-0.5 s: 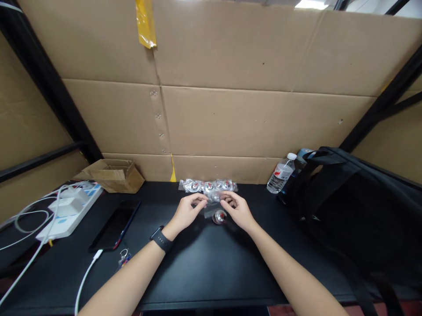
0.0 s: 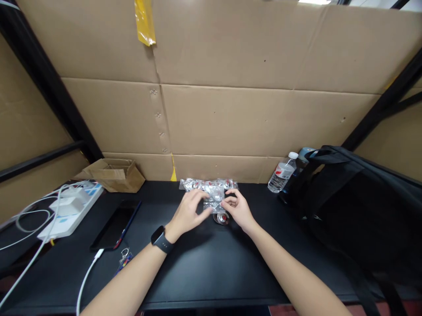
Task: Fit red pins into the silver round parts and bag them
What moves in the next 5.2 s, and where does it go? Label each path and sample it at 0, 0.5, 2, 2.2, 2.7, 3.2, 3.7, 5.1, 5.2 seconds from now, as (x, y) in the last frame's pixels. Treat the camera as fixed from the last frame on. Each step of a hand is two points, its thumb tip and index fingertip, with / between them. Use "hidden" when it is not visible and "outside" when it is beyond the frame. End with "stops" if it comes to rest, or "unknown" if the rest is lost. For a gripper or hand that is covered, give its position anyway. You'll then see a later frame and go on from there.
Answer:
small clear plastic bag: (214, 197) (181, 178) (157, 184) (157, 184) (157, 184) (157, 184) (157, 184) hidden hidden
small clear plastic bag: (216, 195) (216, 195) (221, 202) (222, 202) (219, 209) (216, 206) (217, 202) (161, 181) (161, 181)
silver round part with red pin: (216, 195) (216, 195) (221, 202) (222, 202) (220, 208) (214, 214) (209, 223) stops
left hand: (212, 208)/(210, 198) (179, 188)/(185, 187) (211, 212)/(216, 199) (211, 212)/(216, 205) (215, 208)/(216, 206) (211, 203)/(213, 202) (207, 199)/(205, 192) (157, 195)/(166, 185) (160, 195)/(167, 187)
right hand: (221, 202)/(227, 195) (223, 203)/(223, 201) (229, 197)/(226, 199) (230, 195)/(228, 199) (227, 200)/(227, 203) (222, 208)/(222, 193) (226, 203)/(228, 190) (222, 210)/(220, 202) (223, 209)/(220, 202)

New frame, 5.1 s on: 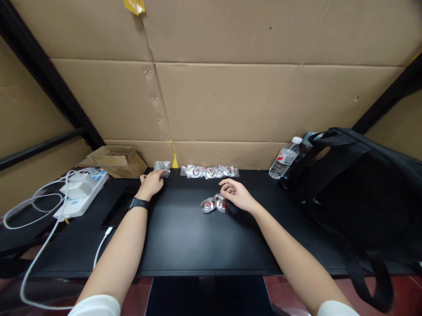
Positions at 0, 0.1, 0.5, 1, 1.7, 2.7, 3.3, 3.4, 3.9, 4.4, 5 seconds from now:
small clear plastic bag: hidden hidden (230, 172) (230, 172) (228, 179) (219, 190) (216, 194) (216, 191) (216, 184) (218, 183) (162, 167)
silver round part with red pin: hidden hidden hidden hidden (230, 179) (221, 192) (219, 220) stops
left hand: (159, 180)/(168, 172) (161, 181)/(169, 173) (169, 179)/(170, 175) (170, 177)/(170, 170) (198, 182)/(201, 178) (215, 202)/(218, 190) (211, 187)/(216, 186) (210, 186)/(214, 183) (211, 187)/(212, 189) (216, 196)/(220, 191) (158, 177)/(165, 170)
right hand: (221, 193)/(219, 186) (222, 193)/(220, 186) (230, 185)/(227, 173) (228, 184)/(227, 173) (235, 176)/(232, 177) (226, 186)/(223, 186) (220, 192)/(219, 181) (220, 191)/(219, 187) (222, 189)/(220, 188) (221, 187)/(223, 178) (221, 189)/(220, 180)

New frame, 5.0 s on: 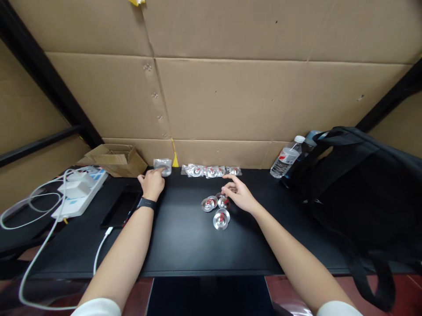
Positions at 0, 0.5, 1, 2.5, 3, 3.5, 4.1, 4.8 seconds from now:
small clear plastic bag: (194, 171) (194, 171) (198, 174) (218, 189) (221, 186) (218, 185) (213, 180) (163, 166)
silver round part with red pin: (195, 171) (195, 171) (198, 174) (219, 191) (228, 209) stops
left hand: (158, 177)/(166, 169) (184, 180)/(190, 168) (198, 185)/(200, 174) (216, 192)/(215, 181) (215, 189)/(215, 184) (210, 185)/(210, 184) (208, 189)/(215, 187) (159, 181)/(168, 170)
right hand: (223, 189)/(222, 179) (221, 194)/(219, 187) (222, 194)/(219, 184) (224, 189)/(223, 189) (229, 182)/(228, 181) (225, 188)/(224, 183) (224, 186)/(225, 177) (225, 187)/(225, 177)

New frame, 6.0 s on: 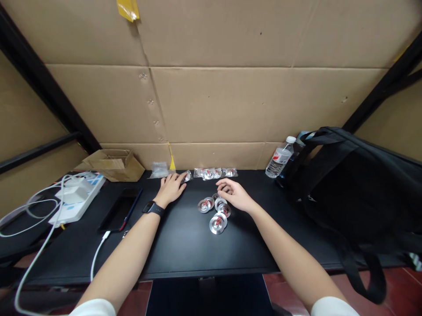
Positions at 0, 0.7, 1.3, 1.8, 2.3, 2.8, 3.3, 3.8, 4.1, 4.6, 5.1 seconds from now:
small clear plastic bag: (186, 176) (184, 177) (184, 177) (184, 177) (184, 177) (184, 177) (184, 177) (184, 177) (184, 177) (187, 178) (197, 183)
silver round part with red pin: (187, 176) (185, 177) (185, 177) (185, 177) (185, 177) (185, 177) (185, 177) (185, 177) (185, 177) (188, 178) (198, 181)
left hand: (185, 183)/(187, 174) (166, 177)/(164, 164) (163, 177)/(162, 171) (166, 180)/(165, 172) (167, 180)/(166, 175) (167, 180)/(164, 173) (165, 176)/(163, 168) (166, 180)/(164, 172) (164, 179)/(161, 168) (186, 184)/(187, 177) (192, 178)/(194, 179)
right hand: (219, 193)/(217, 186) (217, 196)/(215, 193) (217, 196)/(215, 194) (217, 197)/(215, 195) (217, 199)/(215, 198) (216, 200)/(215, 199) (217, 199)/(216, 198) (217, 200)/(215, 200) (217, 200)/(215, 200) (217, 200)/(215, 199) (218, 195)/(216, 189)

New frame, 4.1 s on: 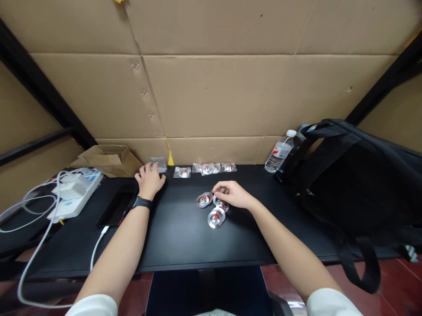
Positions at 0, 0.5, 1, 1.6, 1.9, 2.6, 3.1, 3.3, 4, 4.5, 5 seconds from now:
small clear plastic bag: (182, 172) (185, 173) (195, 178) (219, 193) (212, 183) (215, 181) (211, 178) (188, 161) (158, 165) (160, 164) (163, 164)
silver round part with red pin: (183, 172) (186, 173) (196, 177) (219, 199) (214, 207) stops
left hand: (162, 174)/(159, 163) (184, 179)/(185, 172) (190, 173)/(192, 175) (212, 192)/(214, 185) (204, 181)/(205, 179) (209, 189)/(213, 187) (210, 189)/(214, 187) (185, 173)/(192, 170) (154, 173)/(161, 166) (160, 169)/(164, 165) (160, 168)/(162, 166)
right hand: (215, 195)/(213, 194) (215, 194)/(213, 194) (216, 190)/(214, 184) (220, 182)/(220, 184) (219, 185)/(219, 175) (217, 182)/(219, 179) (217, 183)/(216, 172) (219, 182)/(218, 170) (217, 185)/(215, 175) (217, 185)/(215, 177) (217, 186)/(215, 179)

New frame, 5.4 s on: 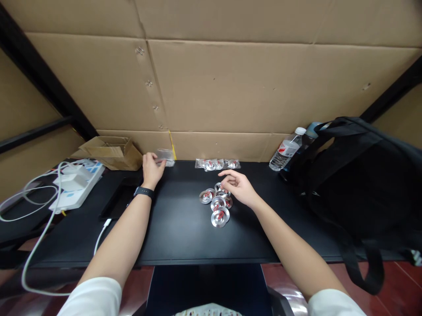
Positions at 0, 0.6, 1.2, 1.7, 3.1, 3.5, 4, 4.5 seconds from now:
small clear plastic bag: (165, 157) (170, 158) (170, 161) (173, 163) stops
left hand: (164, 160)/(158, 158) (169, 169)/(170, 159) (168, 165)/(170, 159) (169, 170)/(171, 160) (169, 169)/(173, 163) (171, 170)/(172, 166) (173, 168)/(172, 169) unknown
right hand: (222, 183)/(219, 177) (220, 186)/(218, 183) (219, 187)/(218, 186) (219, 189)/(217, 188) (218, 192)/(216, 192) stops

